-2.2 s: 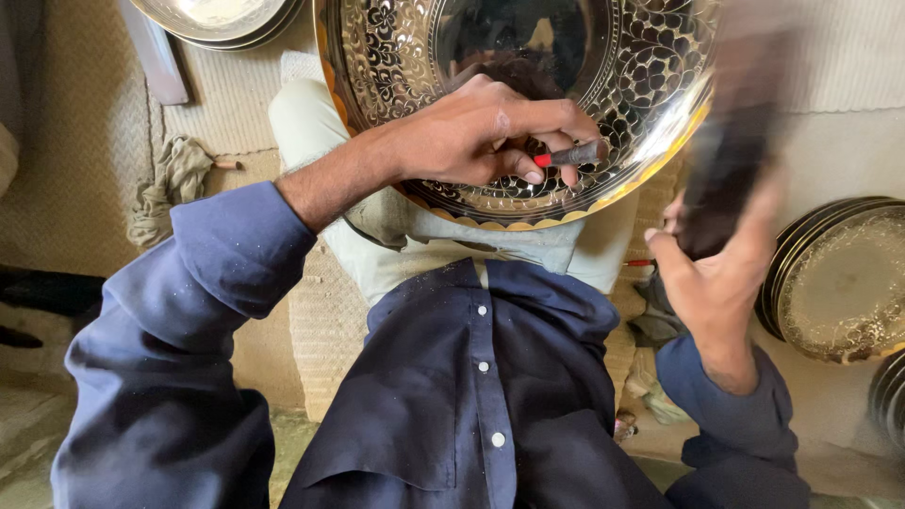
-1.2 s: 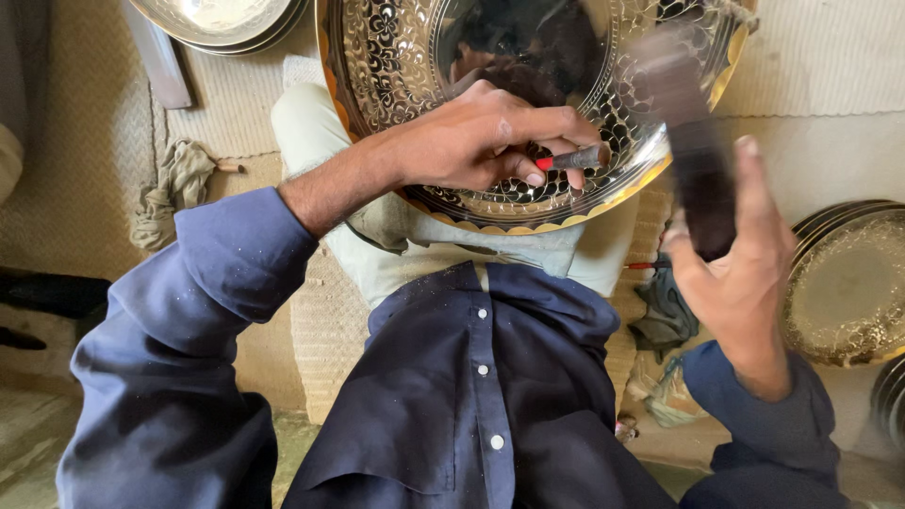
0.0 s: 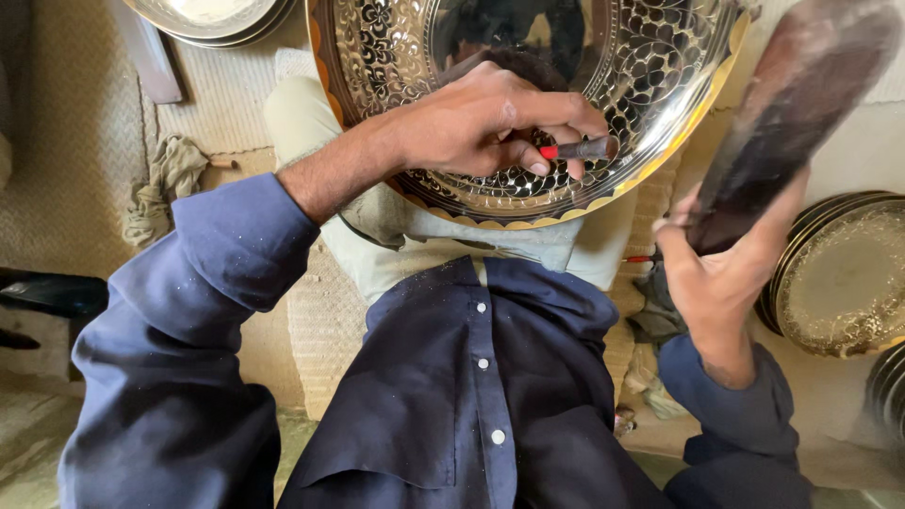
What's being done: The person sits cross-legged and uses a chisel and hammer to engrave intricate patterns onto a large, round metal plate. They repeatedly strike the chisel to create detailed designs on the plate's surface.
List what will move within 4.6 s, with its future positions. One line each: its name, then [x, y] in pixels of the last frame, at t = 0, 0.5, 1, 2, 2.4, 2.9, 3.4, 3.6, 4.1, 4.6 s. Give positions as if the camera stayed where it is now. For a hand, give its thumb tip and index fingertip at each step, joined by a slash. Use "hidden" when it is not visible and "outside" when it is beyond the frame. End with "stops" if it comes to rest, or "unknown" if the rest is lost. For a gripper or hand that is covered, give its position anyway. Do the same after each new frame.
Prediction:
metal chisel with red band: [577, 150] [571, 155] [582, 155] [588, 161] [583, 163] [584, 166] [582, 167] [580, 170] [586, 153] [556, 74]
dark wooden mallet stick: [778, 130] [648, 148] [698, 143] [790, 253] [661, 178] [769, 179] [665, 187] [666, 190] [740, 197] [743, 215]
left hand: [546, 162]/[604, 130] [539, 162]/[608, 134] [542, 161]/[608, 129] [539, 158]/[613, 140] [541, 161]/[618, 146] [535, 160]/[611, 147] [523, 156]/[608, 150] [535, 165]/[598, 158] [531, 146]/[614, 129] [553, 102]/[574, 42]
right hand: [679, 216]/[797, 142] [698, 196]/[708, 131] [691, 204]/[755, 142] [691, 246]/[844, 237] [680, 226]/[757, 184] [681, 231]/[790, 182] [701, 244]/[716, 195] [704, 246]/[720, 201] [685, 235]/[764, 192] [644, 237]/[732, 218]

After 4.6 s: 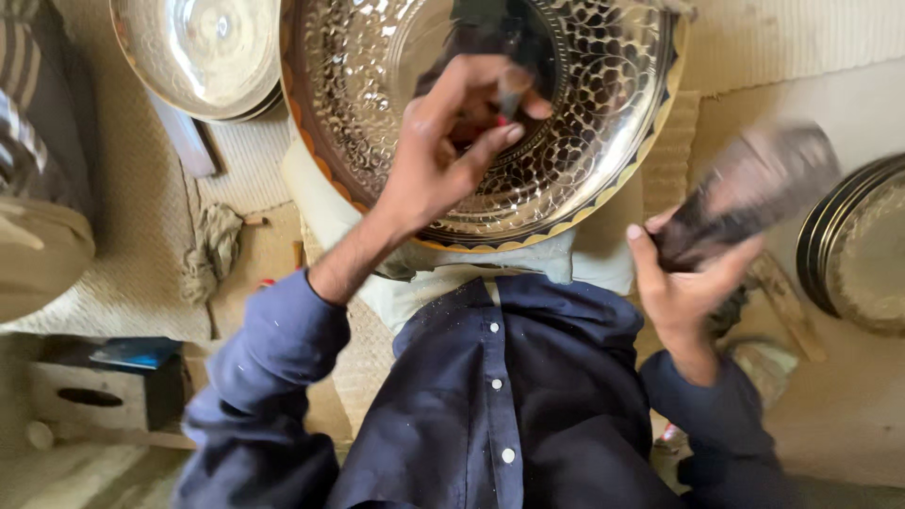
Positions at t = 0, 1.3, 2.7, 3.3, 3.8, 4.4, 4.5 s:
metal chisel with red band: [508, 106] [503, 119] [502, 123] [501, 125] [506, 122] [509, 124] [514, 121]
dark wooden mallet stick: [742, 198] [815, 95] [616, 79] [605, 88] [781, 96] [607, 82] [609, 73]
left hand: [513, 130]/[514, 77] [510, 149]/[503, 101] [511, 142]/[506, 99] [510, 140]/[503, 104] [511, 146]/[506, 99] [516, 145]/[512, 103] [517, 142]/[516, 98]
right hand: [643, 235]/[733, 203] [721, 144]/[854, 33] [707, 109]/[663, 22] [708, 118]/[654, 47] [701, 118]/[678, 53] [683, 121]/[676, 47] [700, 126]/[679, 41]

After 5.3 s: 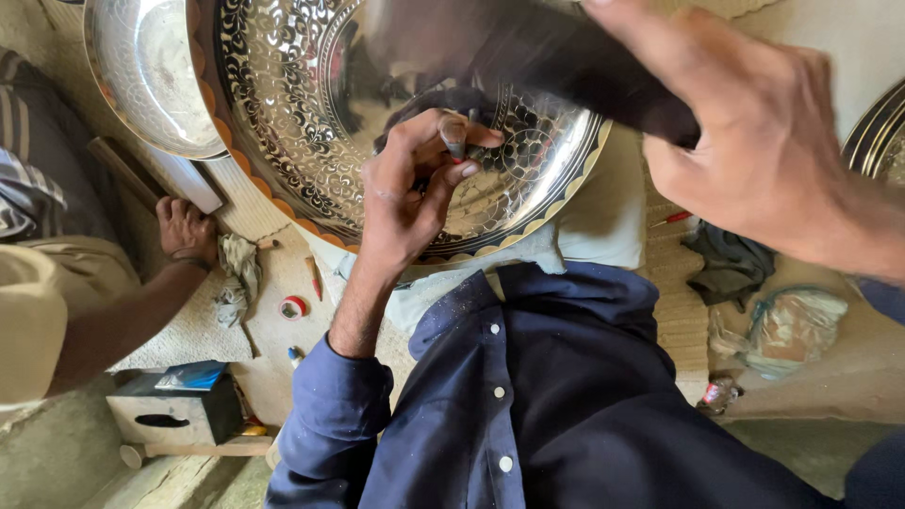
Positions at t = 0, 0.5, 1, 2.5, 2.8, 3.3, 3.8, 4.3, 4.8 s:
metal chisel with red band: [455, 141] [444, 141] [418, 156] [446, 155] [447, 153] [449, 169] [435, 157] [441, 169] [435, 172]
dark wooden mallet stick: [566, 59] [637, 49] [540, 96] [532, 95] [560, 60] [528, 101] [529, 98] [523, 111] [534, 103]
left hand: [462, 163]/[449, 133] [457, 157]/[438, 126] [447, 171]/[409, 140] [463, 169]/[444, 144] [460, 172]/[443, 135] [460, 180]/[446, 148] [452, 170]/[434, 138] [463, 171]/[437, 150] [455, 184]/[422, 149]
right hand: [691, 75]/[565, 59] [668, 100]/[592, 45] [671, 78]/[561, 54] [646, 97]/[557, 53] [641, 85]/[565, 27] [662, 77]/[546, 67] [644, 93]/[545, 65] [640, 68]/[501, 63] [662, 69]/[525, 60]

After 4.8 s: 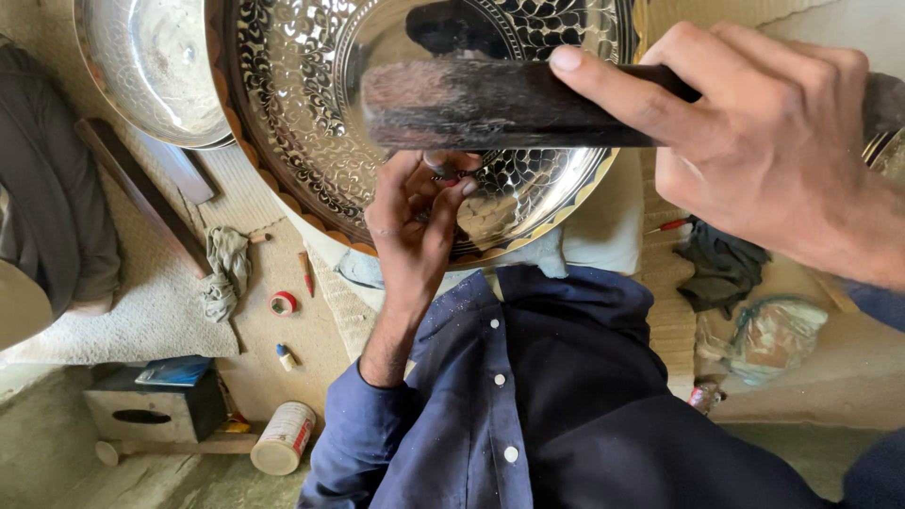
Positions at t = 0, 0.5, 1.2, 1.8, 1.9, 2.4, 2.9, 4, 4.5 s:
metal chisel with red band: [444, 168] [448, 163] [450, 163] [449, 158] [455, 177] [449, 163] [441, 162] [324, 298] [363, 362]
dark wooden mallet stick: [559, 106] [596, 50] [544, 75] [582, 64] [558, 122] [554, 104] [546, 95] [674, 262] [674, 262]
left hand: [463, 182]/[434, 144] [466, 184]/[440, 143] [468, 181]/[446, 137] [465, 185]/[447, 145] [465, 189]/[444, 158] [464, 183]/[449, 138] [466, 184]/[438, 145] [358, 283]/[297, 295] [388, 338]/[325, 360]
right hand: [686, 82]/[558, 62] [680, 95]/[604, 43] [658, 106]/[567, 44] [682, 85]/[564, 73] [678, 94]/[561, 75] [669, 108]/[571, 58] [675, 102]/[560, 41] [740, 284]/[710, 253] [745, 273]/[721, 247]

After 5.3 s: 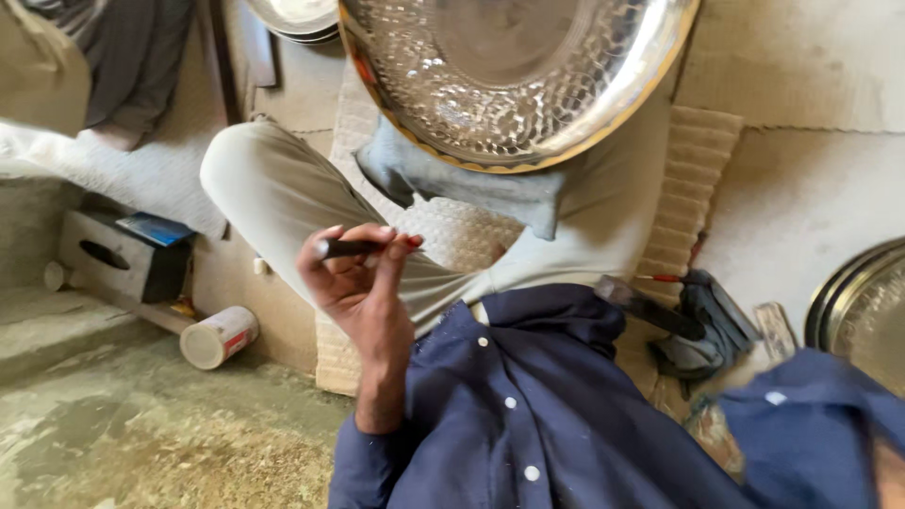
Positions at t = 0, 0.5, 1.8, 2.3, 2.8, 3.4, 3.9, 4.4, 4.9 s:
metal chisel with red band: [365, 247] [394, 123] [445, 111] [451, 106] [453, 110] [456, 130] [452, 108] [455, 112] [461, 135]
dark wooden mallet stick: [651, 308] [651, 308] [731, 46] [576, 44] outside [570, 62] [577, 55] [582, 16] [577, 67]
left hand: [397, 242]/[335, 229] [424, 136]/[381, 95] [468, 136]/[433, 82] [472, 136]/[440, 81] [471, 138]/[442, 86] [473, 143]/[440, 94] [471, 138]/[444, 79] [471, 146]/[447, 85] [471, 152]/[449, 106]
right hand: [704, 287]/[694, 248] [683, 307]/[672, 264] [673, 170]/[714, 45] [628, 116]/outside [654, 54]/outside [681, 87]/outside [675, 95]/[579, 11] [695, 83]/[571, 17] [682, 92]/outside

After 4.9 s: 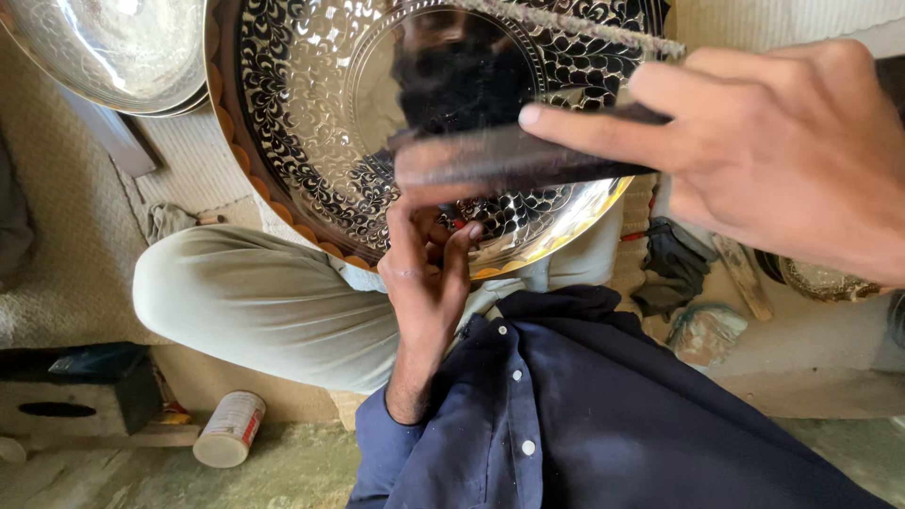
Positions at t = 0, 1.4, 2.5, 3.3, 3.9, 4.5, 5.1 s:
metal chisel with red band: [452, 216] [459, 206] [465, 208] [465, 208] [456, 206] [463, 205] [464, 200]
dark wooden mallet stick: [573, 150] [680, 136] [619, 162] [613, 161] [668, 93] [684, 105] [598, 124]
left hand: [466, 225]/[431, 195] [477, 231]/[453, 186] [482, 228]/[458, 178] [478, 228]/[457, 184] [475, 228]/[453, 183] [478, 227]/[459, 180] [477, 224]/[463, 178]
right hand: [686, 156]/[558, 93] [694, 203]/[756, 92] [708, 184]/[603, 116] [716, 189]/[602, 113] [696, 168]/[657, 100] [684, 177]/[670, 137] [689, 182]/[623, 116]

